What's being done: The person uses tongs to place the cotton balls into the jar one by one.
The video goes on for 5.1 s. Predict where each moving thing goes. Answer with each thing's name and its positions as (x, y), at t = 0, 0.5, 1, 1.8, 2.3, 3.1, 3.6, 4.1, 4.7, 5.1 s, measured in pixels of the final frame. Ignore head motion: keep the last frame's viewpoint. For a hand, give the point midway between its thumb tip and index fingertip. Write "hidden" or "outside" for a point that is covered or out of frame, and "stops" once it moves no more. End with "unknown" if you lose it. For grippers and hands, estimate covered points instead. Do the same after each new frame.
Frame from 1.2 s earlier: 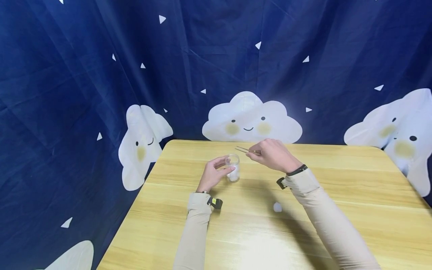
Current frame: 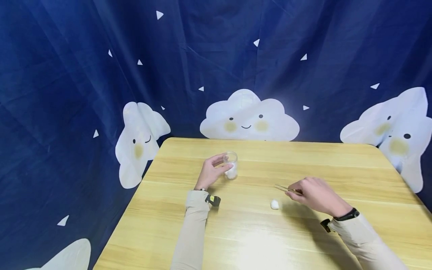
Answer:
metal tweezers: (286, 189) (290, 206) (289, 207) (291, 202) (287, 195) (272, 175) (264, 165) (253, 157) (244, 155) (241, 155)
white cotton ball: (275, 204) (275, 204) (275, 204) (277, 198) (274, 191) (259, 172) (251, 162) (241, 154) (232, 153) (229, 154)
right hand: (294, 196) (296, 214) (294, 217) (297, 211) (291, 204) (274, 182) (265, 171) (257, 165) (247, 162) (244, 162)

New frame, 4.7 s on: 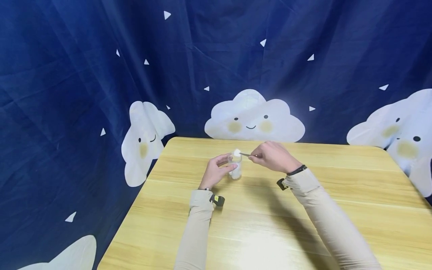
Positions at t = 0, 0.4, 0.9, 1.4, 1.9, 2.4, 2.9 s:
metal tweezers: (249, 155) (246, 155) (245, 156) (251, 154) (264, 156) (266, 162) (266, 169)
right hand: (253, 162) (249, 162) (249, 162) (256, 161) (268, 165) (270, 170) (272, 176)

